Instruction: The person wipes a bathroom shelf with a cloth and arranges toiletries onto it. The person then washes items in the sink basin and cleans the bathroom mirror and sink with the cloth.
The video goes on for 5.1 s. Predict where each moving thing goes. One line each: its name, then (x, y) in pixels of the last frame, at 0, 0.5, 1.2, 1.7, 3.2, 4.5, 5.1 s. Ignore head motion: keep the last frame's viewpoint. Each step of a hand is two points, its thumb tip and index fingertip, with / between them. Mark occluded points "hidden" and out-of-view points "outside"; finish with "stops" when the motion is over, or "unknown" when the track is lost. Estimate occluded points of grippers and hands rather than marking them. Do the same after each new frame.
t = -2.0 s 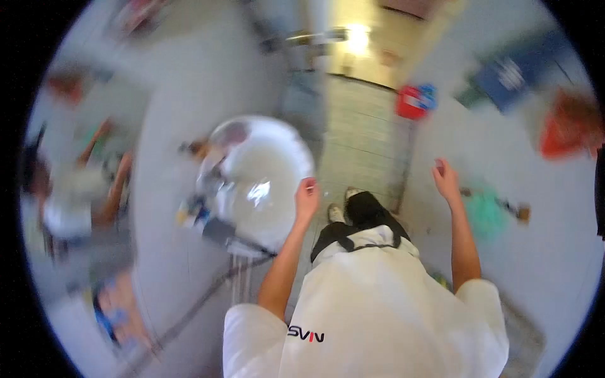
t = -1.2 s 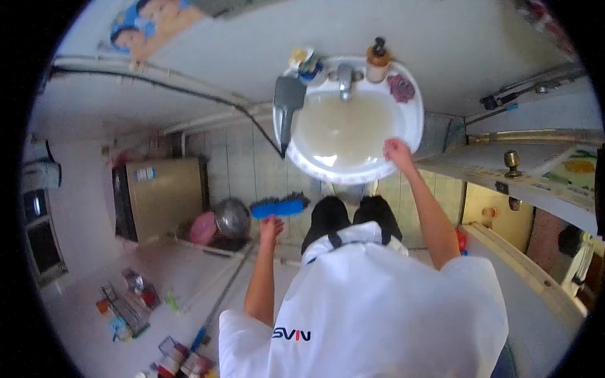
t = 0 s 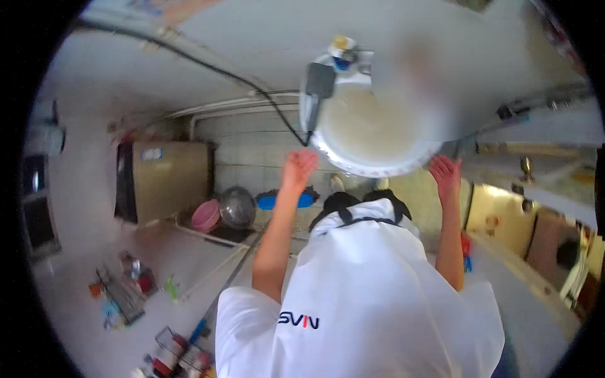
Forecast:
white pump bottle with yellow pump: (343, 54) (343, 54) (343, 54) (343, 54) (342, 50) (375, 111) (390, 112)
gray shower head with black hose: (319, 90) (319, 90) (319, 90) (319, 90) (305, 71) (310, 78) (335, 77)
left hand: (291, 150)/(306, 150) (281, 194)/(289, 193) (300, 186)/(303, 187) (317, 128)/(304, 118) (319, 94)/(313, 91) (313, 103)/(304, 96) (320, 98)/(312, 84)
right hand: (459, 159)/(439, 156) (397, 140)/(395, 141) (371, 120)/(374, 117) (377, 120)/(374, 126) (330, 56)/(357, 40) (372, 118)/(371, 97) (377, 123)/(387, 102)

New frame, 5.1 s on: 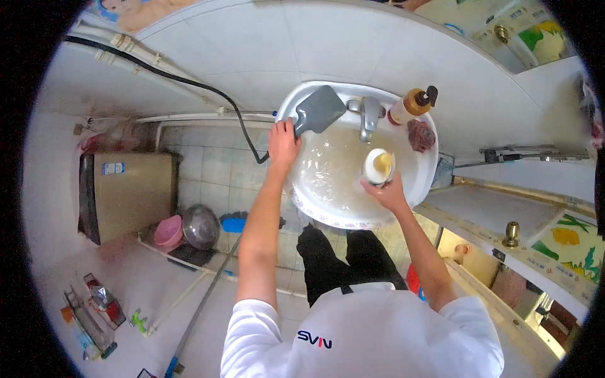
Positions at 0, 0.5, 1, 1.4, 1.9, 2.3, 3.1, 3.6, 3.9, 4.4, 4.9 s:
white pump bottle with yellow pump: (378, 168) (387, 141) (374, 145) (256, 247) (176, 327) (132, 313) (120, 255) (91, 272) (78, 289) (132, 309) (186, 325)
gray shower head with black hose: (317, 112) (287, 130) (312, 141) stops
left hand: (297, 137)/(290, 120) (278, 153)/(271, 143) (316, 226)/(290, 210) (280, 291)/(225, 276) (192, 338)/(170, 343) (183, 337)/(174, 343) (217, 317)/(219, 317) (252, 311)/(257, 313) (259, 307)/(268, 309) (245, 327)/(251, 328) (271, 327)/(277, 329)
right hand: (362, 183)/(376, 157) (370, 171)/(374, 158) (366, 164)/(371, 136) (268, 268)/(244, 235) (185, 352)/(161, 332) (134, 331)/(119, 313) (119, 265)/(110, 254) (87, 280)/(82, 272) (73, 295)/(70, 291) (127, 315)/(121, 318) (188, 329)/(184, 333)

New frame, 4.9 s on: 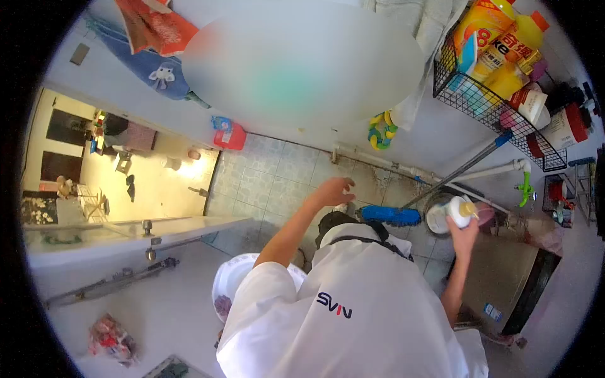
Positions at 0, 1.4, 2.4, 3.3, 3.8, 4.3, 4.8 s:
white pump bottle with yellow pump: (455, 213) (222, 141) (216, 133) (220, 134) (220, 134) hidden hidden
left hand: (354, 197)/(352, 184) (223, 188)/(220, 190) (244, 204)/(247, 210) (252, 206)/(254, 212) (259, 224)/(263, 232) (338, 255)/(342, 254) (357, 224)/(357, 223)
right hand: (450, 218)/(462, 206) (216, 144)/(218, 132) (213, 133)/(215, 127) (226, 138)/(228, 129) (235, 176)/(238, 173) (238, 246)/(238, 245) (259, 282)/(259, 280)

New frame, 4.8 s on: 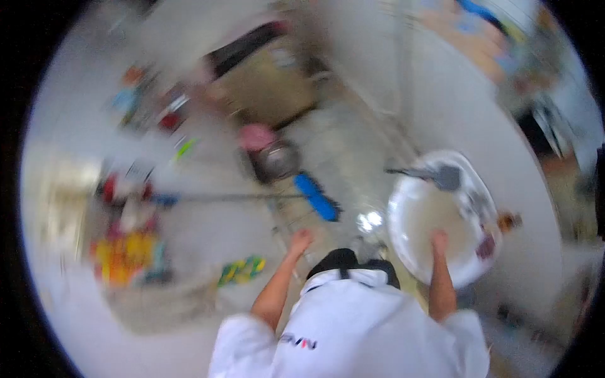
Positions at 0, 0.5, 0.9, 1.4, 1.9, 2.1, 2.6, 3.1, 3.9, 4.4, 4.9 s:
amber pump bottle with black pump: (502, 224) (502, 224) (499, 196) (342, 181) (200, 230) (207, 236) (214, 241) (217, 256) (184, 311) (102, 326) (115, 291)
white tube with red cap: hidden hidden hidden (131, 257) (131, 257) (132, 258) (125, 271) hidden hidden hidden hidden
small yellow bottle with gold pump: hidden hidden hidden (143, 276) (143, 276) (143, 276) (143, 276) (133, 282) (114, 264) stops
small pale blue bottle: hidden hidden hidden (163, 284) (163, 284) (163, 284) (163, 284) (163, 284) hidden hidden (122, 247)
left hand: (310, 234)/(311, 234) (343, 227)/(341, 228) (347, 212)/(344, 206) (351, 203)/(334, 176) (218, 222)/(198, 224) (221, 233)/(204, 234) (223, 228)/(211, 241) (224, 243)/(214, 259) (189, 284)/(177, 303) (98, 310)/(98, 320) (114, 278)/(106, 294)
right hand: (437, 227)/(436, 229) (480, 208)/(490, 211) (497, 191)/(505, 191) (351, 193)/(348, 157) (138, 225)/(131, 217) (124, 261)/(122, 254) (117, 266)/(112, 264) (131, 285)/(126, 269) (145, 289)/(139, 283) (154, 292)/(155, 293) (122, 246)/(115, 242)

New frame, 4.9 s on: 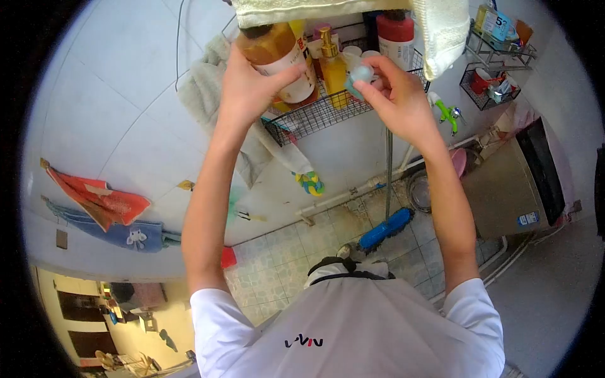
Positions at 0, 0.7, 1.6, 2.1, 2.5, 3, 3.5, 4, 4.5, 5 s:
amber pump bottle with black pump: (280, 62) (293, 77) hidden hidden hidden hidden hidden hidden hidden hidden
gray shower head with black hose: (366, 373) (366, 373) (366, 373) (366, 373) (366, 373) (366, 373) (366, 373) (380, 377) (407, 354) (371, 371)
mauve cleaning cloth: outside outside outside outside outside outside outside (306, 368) outside (352, 376)
small pale blue bottle: (358, 80) (329, 99) hidden hidden hidden hidden hidden hidden hidden hidden
left hand: (302, 65)/(274, 39) (294, 75)/(258, 52) (353, 313)/(358, 311) (331, 350)/(329, 347) (336, 350)/(337, 348) outside/(336, 377) (343, 362)/(350, 366) (377, 368)/(385, 372) (397, 347)/(404, 348) (367, 364)/(377, 362)
right hand: (360, 83)/(366, 65) (341, 82)/(342, 63) (336, 340)/(337, 337) (312, 356)/(312, 357) (310, 360)/(311, 356) outside outside (306, 370)/(307, 375) outside (357, 376)/outside

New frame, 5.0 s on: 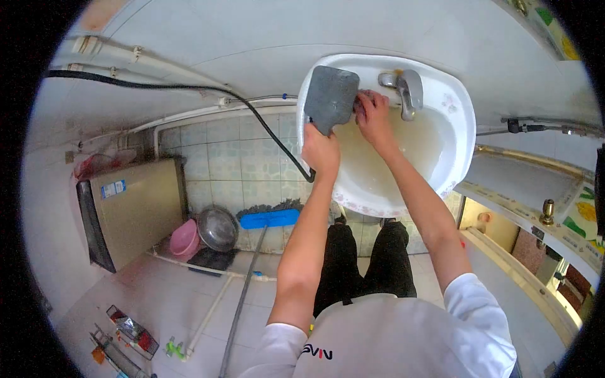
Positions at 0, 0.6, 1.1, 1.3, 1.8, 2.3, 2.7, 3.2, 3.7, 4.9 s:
gray shower head with black hose: (330, 100) (233, 129) (282, 126) (290, 127) (292, 126) (292, 128) (289, 130) (267, 156) (271, 165) (284, 154)
mauve cleaning cloth: (365, 104) (315, 127) (397, 206) (445, 183) (384, 187) (449, 134) (420, 83) (460, 104) (443, 126) (422, 49)
left hand: (331, 131)/(313, 126) (263, 151)/(254, 149) (303, 153)/(290, 154) (312, 154)/(301, 155) (315, 156)/(305, 157) (313, 156)/(304, 156) (314, 155)/(304, 156) (295, 177)/(286, 183) (299, 186)/(290, 191) (317, 171)/(310, 173)
right hand: (356, 107)/(357, 94) (312, 136)/(314, 121) (396, 218)/(393, 208) (443, 196)/(446, 183) (385, 193)/(385, 187) (454, 143)/(450, 130) (424, 87)/(428, 79) (462, 114)/(462, 105) (442, 136)/(445, 128) (436, 73)/(428, 64)

